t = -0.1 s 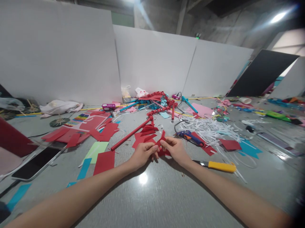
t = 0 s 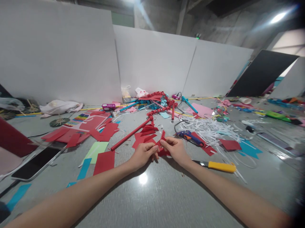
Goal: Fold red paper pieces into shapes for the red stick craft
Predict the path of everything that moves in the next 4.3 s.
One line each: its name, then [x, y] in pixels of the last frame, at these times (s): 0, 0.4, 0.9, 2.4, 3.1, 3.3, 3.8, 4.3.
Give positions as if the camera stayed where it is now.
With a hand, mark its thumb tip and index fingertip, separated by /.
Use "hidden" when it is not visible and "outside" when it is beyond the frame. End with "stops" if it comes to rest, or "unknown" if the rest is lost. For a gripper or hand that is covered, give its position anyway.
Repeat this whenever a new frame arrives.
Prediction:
right hand: [161, 141]/[163, 148] [159, 144]/[163, 151] [160, 145]/[156, 142] [161, 141]/[162, 147] [165, 137]/[165, 141] [163, 141]/[161, 134] [160, 143]/[162, 151] [167, 134]/[167, 146]

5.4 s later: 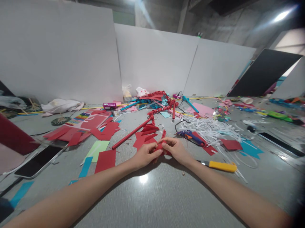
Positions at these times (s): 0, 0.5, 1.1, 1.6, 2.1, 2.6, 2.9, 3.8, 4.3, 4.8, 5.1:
folded red paper piece: [158, 149] [158, 151] [160, 146] [160, 145] [162, 144] [161, 146] [161, 143] [164, 139] [165, 139] [163, 141] [161, 140]
right hand: [162, 144]/[158, 144] [162, 144]/[158, 144] [161, 143]/[163, 150] [161, 142]/[163, 148] [159, 148]/[161, 149] [162, 142]/[163, 145] [164, 139]/[165, 141] [171, 133]/[172, 140] [160, 141]/[165, 150] [170, 133]/[168, 139] [173, 131]/[166, 133]

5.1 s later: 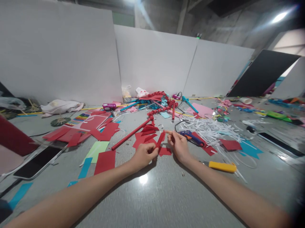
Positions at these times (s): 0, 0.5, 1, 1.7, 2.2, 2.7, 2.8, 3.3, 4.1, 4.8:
folded red paper piece: [161, 140] [162, 142] [159, 144] [158, 147] [155, 153] [155, 154] stops
left hand: [159, 149]/[154, 157] [159, 150]/[156, 157] [159, 145]/[156, 143] [158, 144]/[159, 147] [160, 145]/[161, 150] [160, 146]/[160, 151] stops
right hand: [172, 131]/[165, 134] [166, 136]/[164, 142] [162, 142]/[158, 143] [160, 146]/[158, 143] [161, 144]/[158, 141] [161, 144]/[158, 144] [160, 145]/[159, 144] [161, 143]/[160, 146] [160, 144]/[163, 150] [161, 145]/[162, 148]

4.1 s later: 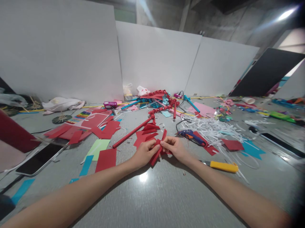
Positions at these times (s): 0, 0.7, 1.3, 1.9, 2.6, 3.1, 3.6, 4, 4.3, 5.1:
left hand: [161, 145]/[161, 151] [161, 145]/[160, 150] [161, 145]/[157, 151] [157, 144]/[158, 145] [159, 144]/[159, 146] [160, 144]/[158, 148] stops

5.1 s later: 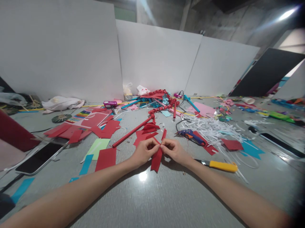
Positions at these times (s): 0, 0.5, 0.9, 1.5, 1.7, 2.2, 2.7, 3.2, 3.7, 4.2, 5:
folded red paper piece: [157, 158] [156, 157] [156, 157] [155, 155] [155, 155] [158, 148] [161, 149] [160, 149] stops
left hand: [160, 145]/[158, 150] [160, 145]/[158, 149] [160, 144]/[159, 149] [160, 143]/[158, 150] [160, 144]/[160, 149] [161, 146]/[161, 149] [160, 145]/[159, 150] [161, 146]/[158, 154] [160, 145]/[159, 141] [160, 144]/[158, 144] [159, 144]/[158, 146]
right hand: [161, 146]/[164, 151] [160, 146]/[163, 151] [162, 144]/[163, 147] [161, 144]/[162, 147] [162, 143]/[163, 146] [162, 142]/[163, 146] [161, 144]/[162, 146] [160, 147]/[162, 150] [161, 144]/[159, 143] stops

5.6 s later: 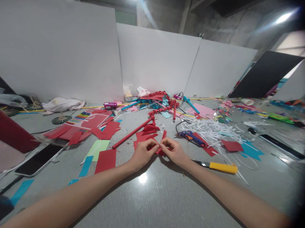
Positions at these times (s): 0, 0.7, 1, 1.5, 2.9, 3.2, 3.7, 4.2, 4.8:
folded red paper piece: [160, 149] [157, 148] [154, 141] [155, 142] [159, 143] [159, 144] stops
left hand: [159, 146]/[159, 148] [158, 144]/[157, 146] [158, 142]/[154, 139] [156, 139]/[154, 134] [159, 144]/[158, 149] stops
right hand: [161, 145]/[161, 147] [161, 144]/[161, 146] [165, 139]/[165, 142] [161, 147]/[166, 152] [163, 142]/[160, 141] [162, 143]/[160, 143] stops

